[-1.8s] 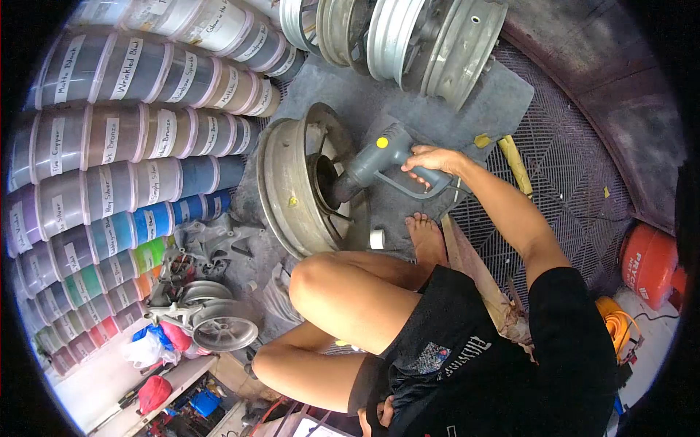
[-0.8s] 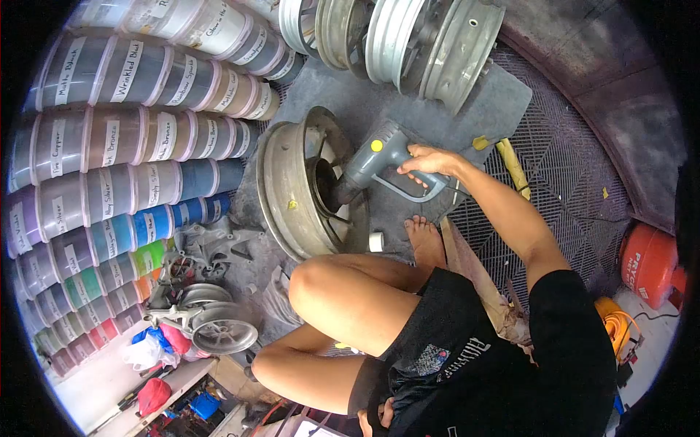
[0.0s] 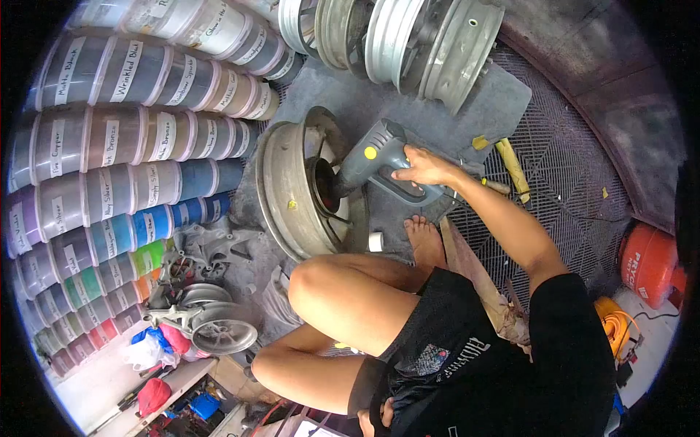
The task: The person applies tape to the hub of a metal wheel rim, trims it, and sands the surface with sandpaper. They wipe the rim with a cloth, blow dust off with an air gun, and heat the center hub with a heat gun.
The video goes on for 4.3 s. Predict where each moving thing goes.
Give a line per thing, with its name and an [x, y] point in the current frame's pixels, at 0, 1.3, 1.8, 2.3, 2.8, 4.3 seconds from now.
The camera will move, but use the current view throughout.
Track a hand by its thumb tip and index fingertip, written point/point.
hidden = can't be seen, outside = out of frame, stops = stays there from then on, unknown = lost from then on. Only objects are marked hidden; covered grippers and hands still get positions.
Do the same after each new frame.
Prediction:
right hand: [396, 176]/[405, 162] [393, 185]/[408, 175] [395, 191]/[405, 176] [392, 191]/[407, 181] [393, 191]/[403, 181] [396, 192]/[406, 175]

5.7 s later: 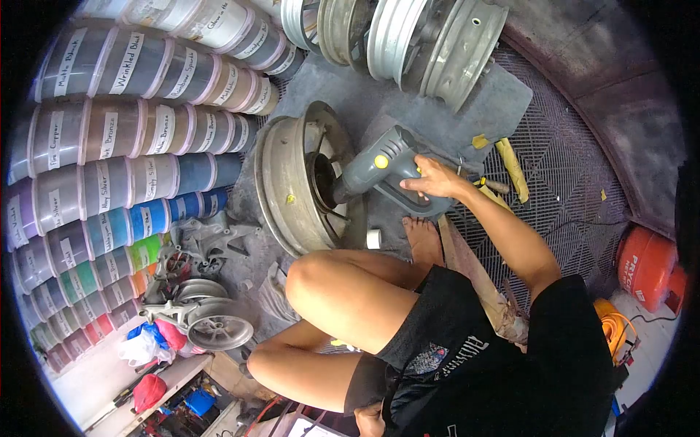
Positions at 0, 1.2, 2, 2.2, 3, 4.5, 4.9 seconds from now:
gray heat gun: [383, 165] [385, 168] [384, 180] [385, 180] [390, 170] [387, 176] [384, 164]
right hand: [404, 184]/[415, 174] [399, 180]/[402, 188] [395, 190]/[392, 200] [395, 191]/[392, 201] [397, 185]/[400, 191] [399, 195]/[406, 189] [394, 183]/[401, 180]

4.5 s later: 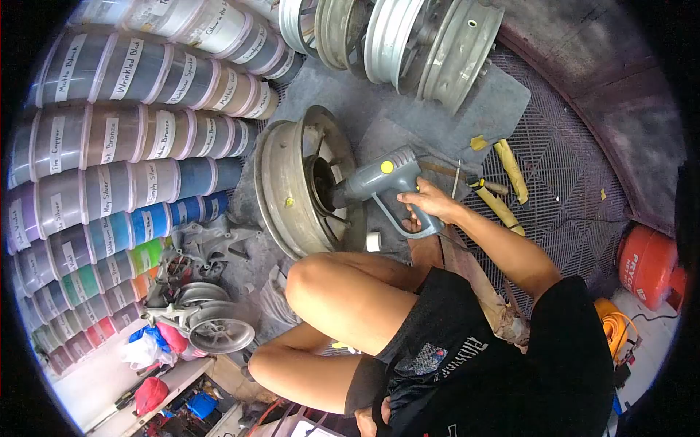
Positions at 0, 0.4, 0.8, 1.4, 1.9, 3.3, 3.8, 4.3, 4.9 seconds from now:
gray heat gun: [385, 179] [383, 167] [386, 161] [389, 168] [392, 170] [396, 163] [392, 168] [390, 160] [390, 168]
right hand: [398, 198]/[405, 192] [393, 186]/[399, 183] [397, 181]/[404, 176] [402, 189]/[409, 184] [406, 190]/[413, 186] [407, 185]/[415, 180] [406, 187]/[413, 182] [402, 181]/[408, 177] [404, 187]/[410, 181]

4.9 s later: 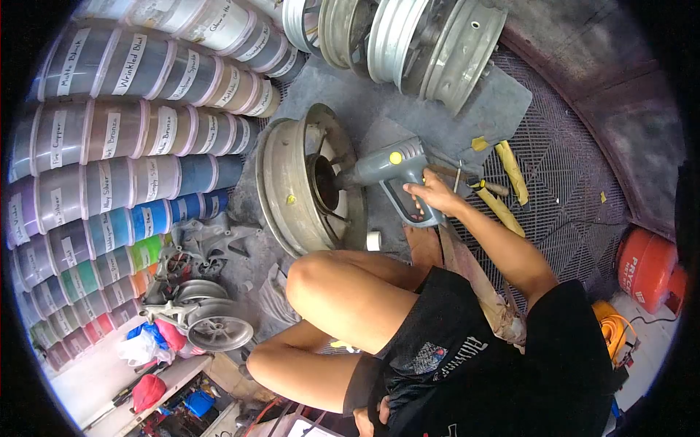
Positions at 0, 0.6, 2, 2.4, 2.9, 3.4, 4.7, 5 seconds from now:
gray heat gun: [392, 167] [393, 166] [391, 164] [390, 167] [387, 166] [382, 164] [383, 157] [385, 155]
right hand: [405, 187]/[411, 181] [401, 182]/[404, 190] [407, 175]/[410, 182] [409, 179]/[411, 179] [406, 176]/[411, 172] [403, 178]/[408, 173] [398, 180]/[413, 166] [400, 180]/[411, 159]

